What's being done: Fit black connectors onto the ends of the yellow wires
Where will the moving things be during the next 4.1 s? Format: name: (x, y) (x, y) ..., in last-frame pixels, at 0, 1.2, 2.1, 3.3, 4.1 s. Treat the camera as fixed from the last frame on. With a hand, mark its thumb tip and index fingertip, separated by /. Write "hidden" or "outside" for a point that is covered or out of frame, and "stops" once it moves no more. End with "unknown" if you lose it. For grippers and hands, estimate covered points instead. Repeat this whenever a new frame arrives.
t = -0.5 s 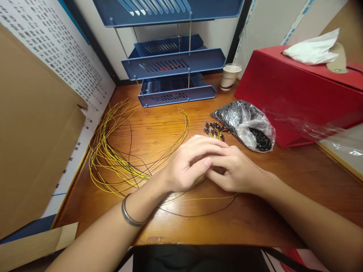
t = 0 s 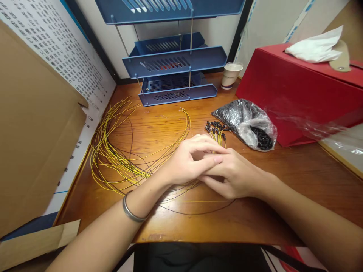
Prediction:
small black connector: hidden hidden (194, 169) (212, 138) (216, 139)
yellow and black wire pair: (190, 202) (191, 204) (197, 210) (192, 230) (181, 239)
left hand: (223, 159)/(230, 156) (228, 158)/(228, 158) (198, 122)/(196, 137) (218, 151)/(219, 161) (213, 150)/(214, 160)
right hand: (202, 175)/(203, 181) (204, 172)/(203, 177) (202, 169)/(201, 171) (206, 143)/(211, 137) (208, 144)/(212, 139)

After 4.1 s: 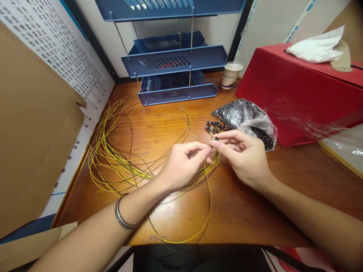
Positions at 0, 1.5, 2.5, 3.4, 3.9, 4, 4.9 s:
small black connector: (216, 139) (213, 142) (216, 140) (213, 142) (213, 143) (211, 144) (208, 156)
yellow and black wire pair: (181, 242) (182, 242) (182, 238) (182, 235) (181, 230) (181, 229) (183, 234)
left hand: (214, 151)/(214, 161) (212, 154)/(213, 161) (211, 154)/(211, 163) (211, 157)/(210, 166) (211, 156)/(208, 167) (210, 155)/(209, 163) (217, 172)/(214, 185)
right hand: (208, 144)/(212, 139) (209, 148)/(211, 142) (211, 145)/(213, 139) (209, 148)/(209, 142) (209, 149)/(208, 143) (208, 150)/(208, 145) (208, 160)/(203, 156)

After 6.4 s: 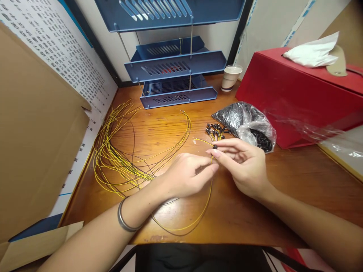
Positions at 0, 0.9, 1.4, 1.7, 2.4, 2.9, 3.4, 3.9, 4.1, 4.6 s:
small black connector: (215, 147) (210, 153) (217, 146) (217, 145) (218, 145) (209, 146) (212, 146) (216, 143) stops
yellow and black wire pair: (183, 229) (175, 234) (183, 226) (184, 225) (184, 227) (179, 229) (180, 227) (181, 225) (181, 224) (181, 218)
left hand: (214, 170)/(210, 180) (214, 165)/(200, 177) (207, 157)/(216, 176) (207, 168)/(219, 174) (216, 161)/(221, 171) (216, 156)/(211, 163) (216, 156)/(215, 165) (216, 157)/(217, 163) (216, 156)/(216, 164) (214, 154)/(216, 160)
right hand: (210, 152)/(211, 146) (207, 159)/(206, 154) (211, 151)/(214, 148) (211, 150)/(214, 145) (212, 149)/(218, 146) (212, 152)/(212, 142) (211, 151)/(208, 143) (213, 150)/(213, 143) stops

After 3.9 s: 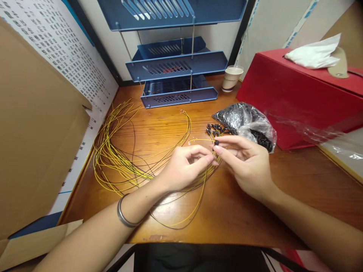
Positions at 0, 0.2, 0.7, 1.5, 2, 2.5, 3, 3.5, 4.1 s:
yellow and black wire pair: (180, 224) (181, 223) (181, 217) (184, 209) (189, 215) (190, 207) (190, 212) stops
left hand: (216, 157)/(217, 163) (216, 156)/(216, 163) (214, 154)/(216, 160) (196, 135)/(200, 146) (197, 135)/(195, 140) (203, 140)/(200, 145) (191, 132)/(197, 141) (184, 129)/(194, 143) (193, 133)/(196, 147)
right hand: (213, 150)/(213, 143) (211, 150)/(212, 144) (213, 150)/(214, 143) (217, 146)/(219, 139) (221, 144)/(220, 138) stops

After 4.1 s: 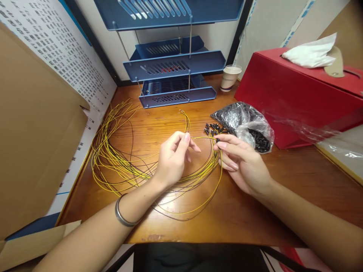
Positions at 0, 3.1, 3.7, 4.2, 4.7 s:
yellow and black wire pair: (186, 212) (191, 214) (188, 212) (219, 159) (183, 212)

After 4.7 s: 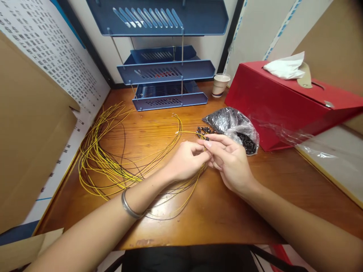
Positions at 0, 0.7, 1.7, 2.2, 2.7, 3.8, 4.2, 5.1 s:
small black connector: (207, 139) (203, 141) (201, 143) (204, 142) (205, 144) (200, 147) (201, 141) (198, 139)
yellow and black wire pair: (173, 213) (172, 214) (168, 215) (167, 206) (167, 204) (169, 204) (170, 200) (185, 134)
left hand: (216, 153)/(215, 166) (206, 151)/(206, 159) (201, 155)/(201, 164) (203, 156)/(202, 167) (206, 158)/(205, 172) (202, 158)/(195, 171) (204, 157)/(199, 172) (202, 152)/(203, 163)
right hand: (205, 141)/(206, 137) (202, 144)/(202, 139) (198, 146)/(200, 142) (200, 146)/(203, 142) (201, 148)/(202, 144) (196, 150)/(200, 147) (199, 144)/(200, 143) (196, 142)/(199, 141)

